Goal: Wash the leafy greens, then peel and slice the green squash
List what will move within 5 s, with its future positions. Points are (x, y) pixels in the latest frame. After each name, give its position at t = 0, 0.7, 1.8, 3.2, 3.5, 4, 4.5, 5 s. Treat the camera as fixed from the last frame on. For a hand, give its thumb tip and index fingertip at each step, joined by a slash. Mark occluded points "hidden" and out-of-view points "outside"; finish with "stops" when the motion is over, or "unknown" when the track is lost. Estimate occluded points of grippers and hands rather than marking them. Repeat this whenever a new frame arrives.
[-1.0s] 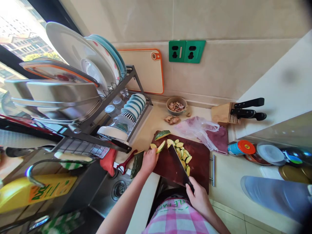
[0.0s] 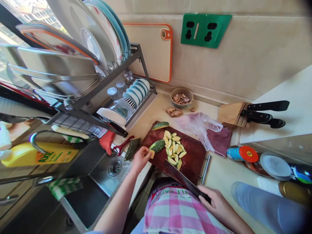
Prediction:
cleaver with black handle: (185, 181) (179, 179) (190, 189) (184, 195) (179, 203) (180, 169) (176, 164) (168, 153)
small squash end piece: (152, 154) (163, 163) (166, 162) hidden hidden hidden hidden hidden
left hand: (153, 151)/(150, 152) (163, 164)/(165, 163) (166, 159)/(166, 161) outside outside (161, 154)/(162, 144) (157, 151)/(156, 146) (158, 150)/(160, 148)
right hand: (200, 195)/(195, 193) (191, 198)/(185, 190) (208, 207)/(198, 194) (195, 220)/(197, 202) (183, 218)/(183, 202) (190, 185)/(187, 178) (184, 178)/(181, 172) (174, 170)/(172, 162)

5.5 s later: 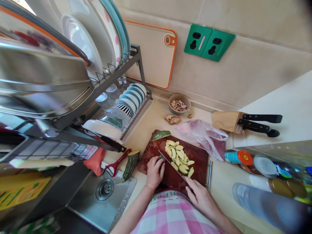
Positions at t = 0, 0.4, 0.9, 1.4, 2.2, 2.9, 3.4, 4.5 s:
cleaver with black handle: (175, 168) (173, 168) (174, 167) (174, 172) (175, 172) (171, 171) (177, 174) (176, 174)
long green squash piece: (161, 160) (161, 160) (161, 160) (160, 161) (159, 163) (159, 166) (160, 163) (160, 163)
right hand: (189, 187)/(182, 177) (184, 183)/(178, 176) (186, 184)/(180, 177) (187, 187)/(181, 180) (188, 188)/(182, 183) (183, 185)/(178, 180) (192, 191)/(184, 184) (189, 190)/(184, 186)

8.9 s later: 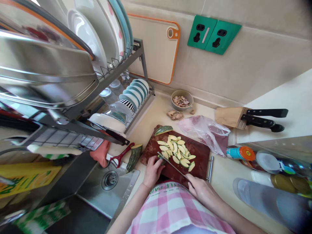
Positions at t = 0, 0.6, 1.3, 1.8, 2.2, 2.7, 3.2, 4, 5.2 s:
cleaver with black handle: (176, 168) (173, 168) (173, 168) (172, 169) (175, 172) (175, 171) (173, 171) (173, 172) (189, 170)
left hand: (163, 165)/(164, 160) (162, 165)/(163, 161) (162, 166)/(162, 163) (161, 166)/(161, 163) (161, 166)/(161, 163) (160, 166)/(161, 164) (159, 166)/(161, 164) (158, 167)/(160, 166) (167, 161)/(170, 160)
right hand: (189, 183)/(185, 182) (187, 182)/(183, 181) (184, 181)/(181, 181) (185, 180)/(181, 181) (190, 185)/(186, 185) (189, 184)/(184, 183) (187, 182)/(181, 181) (186, 182)/(182, 183) (203, 185)/(197, 178)

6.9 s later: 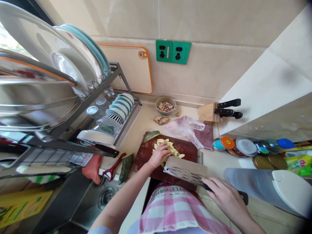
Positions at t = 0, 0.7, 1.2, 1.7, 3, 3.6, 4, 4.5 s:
cleaver with black handle: (191, 174) (192, 156) (195, 154) stops
pale blue plate: (97, 47) (97, 47) (97, 47) (86, 43) (163, 56) (198, 192) (199, 176) (220, 180)
translucent pitcher with white lid: (271, 189) (271, 189) (271, 189) (271, 189) (271, 189) (271, 189) (246, 173) (280, 226)
left hand: (169, 154)/(172, 153) (142, 146)/(144, 141) (126, 177)/(127, 170) (85, 148)/(78, 144) unknown
right hand: (211, 188)/(202, 181) (197, 169)/(197, 164) (127, 87)/(126, 86) (97, 61)/(95, 54) (202, 22)/(190, 37) (258, 221)/(261, 208) (292, 208)/(310, 211) outside

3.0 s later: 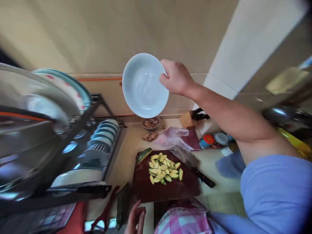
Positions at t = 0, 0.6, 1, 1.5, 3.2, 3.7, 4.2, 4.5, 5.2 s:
cleaver with black handle: (189, 161) (189, 161) (189, 161) (189, 161) (189, 161) (191, 160) (202, 181) (191, 175) (190, 180)
pale blue plate: (145, 85) (203, 194) (199, 178) (215, 174) (225, 172) stops
translucent pitcher with white lid: (230, 166) (230, 166) (221, 161) (250, 195) (301, 179) stops
bunch of squash slices: (165, 168) (165, 168) (165, 168) (165, 168) (165, 168) (165, 168) (168, 170) (170, 170) (175, 165)
right hand: (168, 67)/(162, 73) (250, 195)/(248, 184) (265, 174)/(274, 172) outside unknown

